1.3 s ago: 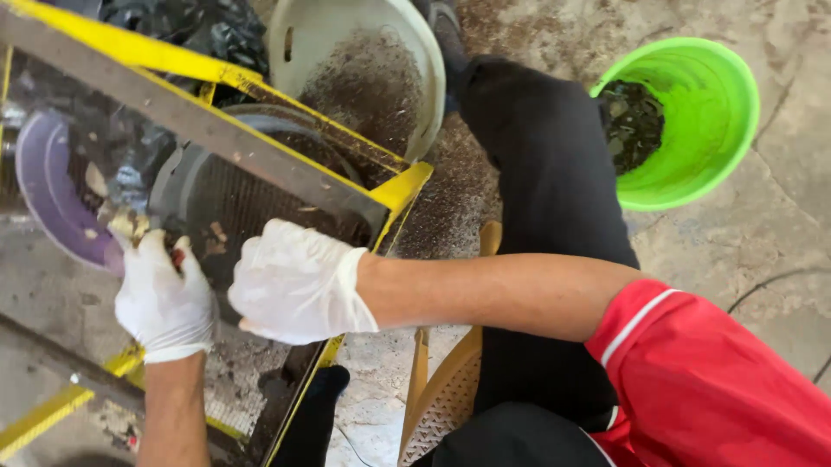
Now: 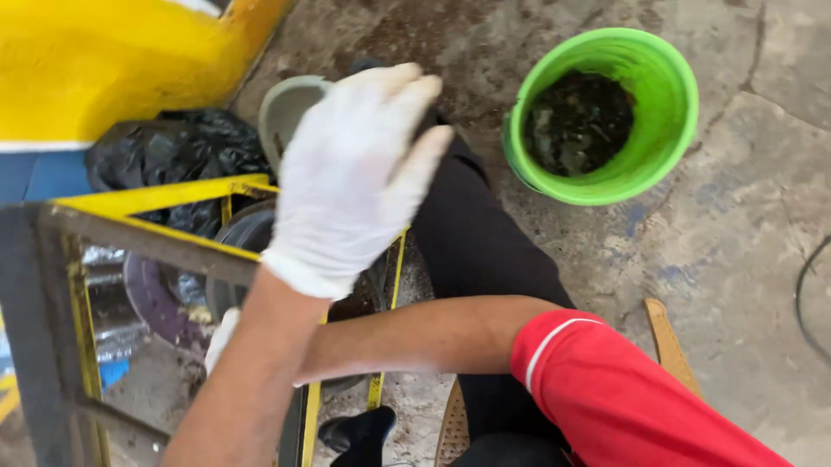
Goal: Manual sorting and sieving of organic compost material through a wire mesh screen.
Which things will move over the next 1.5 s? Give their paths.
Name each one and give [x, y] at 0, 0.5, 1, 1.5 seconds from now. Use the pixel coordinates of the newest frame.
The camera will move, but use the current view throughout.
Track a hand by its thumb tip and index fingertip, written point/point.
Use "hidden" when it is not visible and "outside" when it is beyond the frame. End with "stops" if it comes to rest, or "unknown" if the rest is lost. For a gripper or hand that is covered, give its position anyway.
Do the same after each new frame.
loose pile of coarse compost bits: hidden [183, 398] [155, 393] [155, 393]
left hand: [440, 132]/[423, 84] [196, 404]/[181, 398] [162, 407]/[150, 405] [103, 391]/[99, 381]

